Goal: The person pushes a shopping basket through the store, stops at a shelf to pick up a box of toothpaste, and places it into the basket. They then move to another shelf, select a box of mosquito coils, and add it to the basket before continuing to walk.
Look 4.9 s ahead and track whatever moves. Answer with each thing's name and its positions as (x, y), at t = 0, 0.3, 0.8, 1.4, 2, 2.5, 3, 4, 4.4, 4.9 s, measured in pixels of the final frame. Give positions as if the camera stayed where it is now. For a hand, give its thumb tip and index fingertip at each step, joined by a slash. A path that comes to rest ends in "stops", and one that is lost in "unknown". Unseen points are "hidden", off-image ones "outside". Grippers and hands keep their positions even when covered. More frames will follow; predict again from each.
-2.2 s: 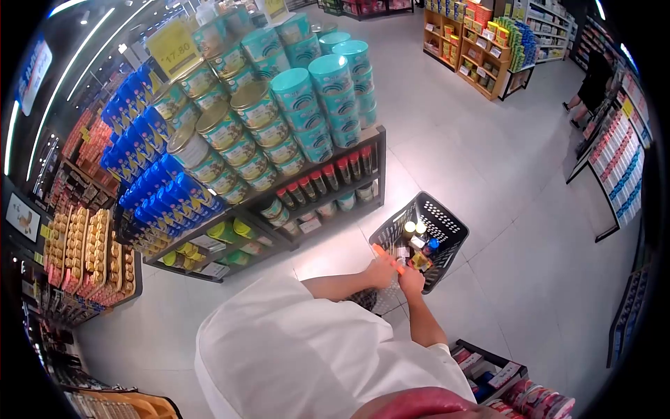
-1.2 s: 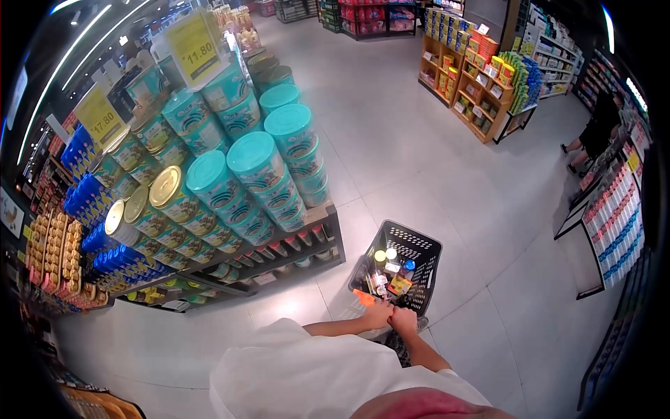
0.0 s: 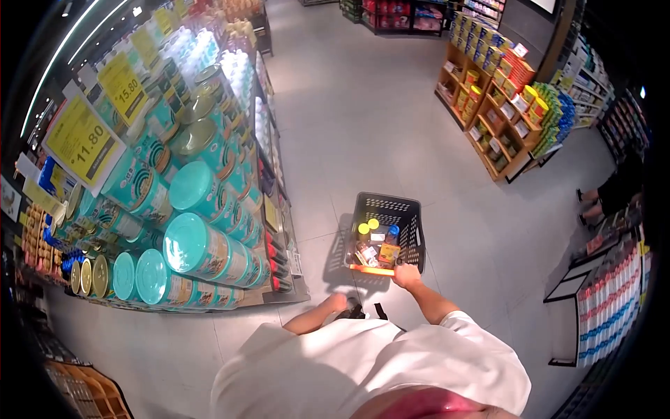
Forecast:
black shopping basket cart with orange handle: (386, 234) (386, 209) (389, 158) (379, 117) (359, 92) (355, 68) (348, 52) (336, 43) (335, 34) (331, 25)
left hand: (347, 305)/(343, 303) (353, 261)/(351, 260) (337, 261)/(335, 267) (389, 164)/(387, 165) (335, 153)/(332, 158) (352, 126)/(350, 129) (350, 91)/(349, 94) (319, 75)/(317, 79) (322, 63)/(321, 66) (332, 43)/(331, 44)
right hand: (393, 277)/(399, 274) (396, 250)/(404, 247) (399, 193)/(404, 192) (390, 139)/(392, 141) (378, 110)/(380, 111) (363, 82)/(366, 81) (354, 63)/(354, 60) (346, 49)/(349, 49) (342, 40)/(343, 40) (337, 31)/(335, 28)

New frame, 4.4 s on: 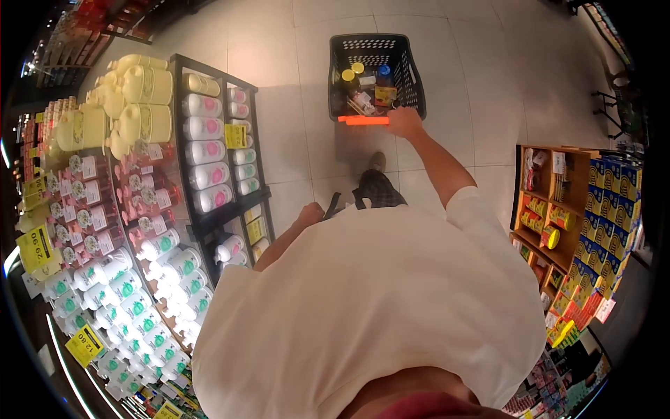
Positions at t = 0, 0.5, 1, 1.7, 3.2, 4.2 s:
black shopping basket cart with orange handle: (376, 78) (370, 18) outside outside outside outside
left hand: (322, 211)/(319, 213) (358, 127)/(357, 129) (330, 49)/(329, 52) (313, 33)/(310, 38) outside outside
right hand: (389, 126)/(395, 121) (386, 52)/(383, 40) (375, 16)/(380, 13) outside outside outside

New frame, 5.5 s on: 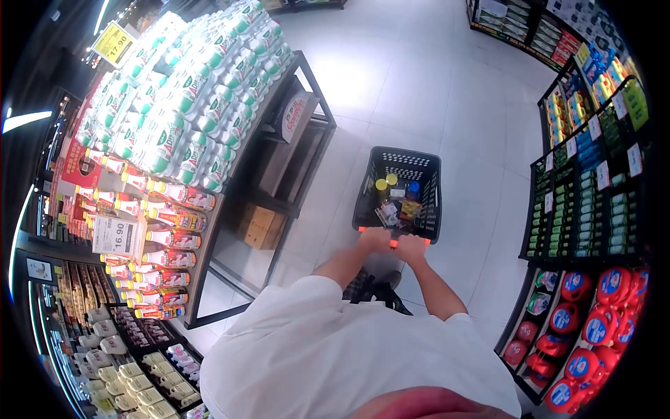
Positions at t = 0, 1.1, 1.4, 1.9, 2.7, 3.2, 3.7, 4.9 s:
black shopping basket cart with orange handle: (399, 194) (413, 94) (429, 83) (426, 64) (425, 57) (424, 57) (424, 57) (405, 39)
left hand: (390, 247)/(383, 241) (408, 128)/(403, 126) (410, 104)/(406, 104) (409, 86)/(404, 87) (408, 79)/(404, 81) (406, 79)/(403, 80) (407, 79)/(404, 79) (409, 66)/(404, 68)
right hand: (397, 248)/(403, 246) (411, 129)/(414, 130) (412, 104)/(413, 101) (421, 85)/(420, 78) (421, 80)/(419, 70) (421, 79)/(419, 68) (421, 79)/(419, 69) (419, 67)/(414, 55)

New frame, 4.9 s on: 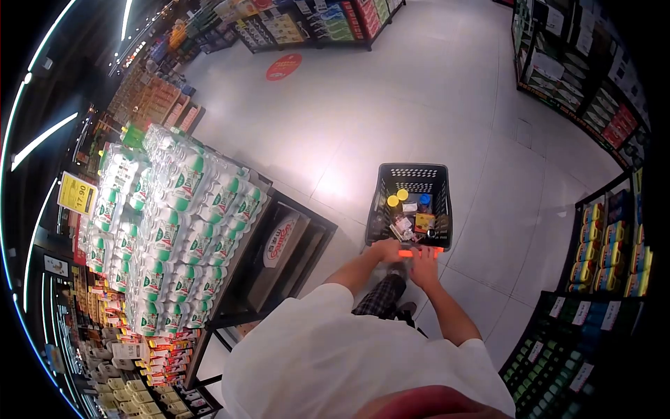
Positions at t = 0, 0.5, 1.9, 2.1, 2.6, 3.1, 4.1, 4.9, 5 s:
black shopping basket cart with orange handle: (411, 207) (398, 168) (348, 87) (340, 82) (316, 78) (298, 74) (271, 72) (247, 80) (245, 81)
left hand: (402, 261)/(396, 255) (409, 217)/(402, 216) (377, 100)/(372, 106) (367, 91)/(363, 97) (341, 77)/(338, 84) (322, 72)/(320, 78) (290, 68)/(288, 73) (257, 76)/(258, 81) (255, 77)/(255, 82)
right hand: (413, 269)/(413, 249) (422, 219)/(423, 205) (379, 98)/(381, 99) (370, 89)/(371, 91) (345, 78)/(347, 78) (323, 69)/(325, 69) (292, 67)/(293, 67) (261, 75)/(263, 76) (258, 76)/(260, 77)

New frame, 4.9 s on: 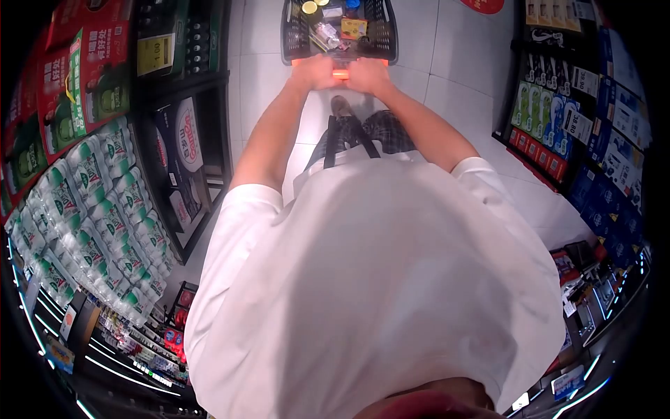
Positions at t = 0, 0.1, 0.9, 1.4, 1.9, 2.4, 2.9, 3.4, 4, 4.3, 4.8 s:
black shopping basket cart with orange handle: (338, 23) (337, 12) outside outside outside hidden hidden hidden hidden hidden hidden
left hand: (339, 83)/(332, 75) (337, 66)/(330, 60) outside outside outside unknown
right hand: (351, 82)/(356, 77) (350, 67)/(355, 63) outside outside outside unknown

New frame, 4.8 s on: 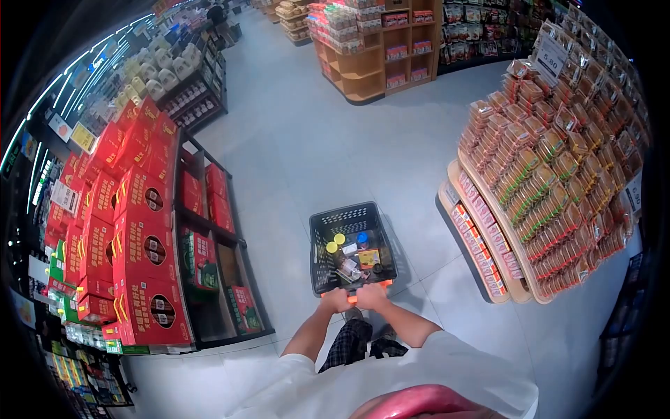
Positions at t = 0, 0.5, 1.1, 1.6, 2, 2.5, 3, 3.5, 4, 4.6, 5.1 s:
black shopping basket cart with orange handle: (351, 247) (325, 199) (305, 155) (303, 126) (299, 116) (284, 99) (272, 83) (270, 72) (269, 67) (263, 62) (264, 56)
left hand: (354, 304)/(346, 300) (342, 243)/(335, 243) (323, 184)/(319, 187) (314, 153)/(309, 157) (303, 130)/(300, 134) (296, 112)/(294, 115) (283, 90)/(282, 94) (277, 81)/(273, 84) (272, 78)/(269, 82) (264, 64)/(263, 68) (266, 59)/(264, 62)
right hand: (361, 301)/(363, 298) (349, 240)/(353, 239) (330, 184)/(335, 183) (318, 146)/(320, 147) (308, 127)/(311, 128) (300, 109)/(301, 108) (289, 91)/(292, 92) (280, 79)/(282, 80) (273, 73)/(275, 74) (269, 67)/(271, 67) (268, 59)/(270, 60)

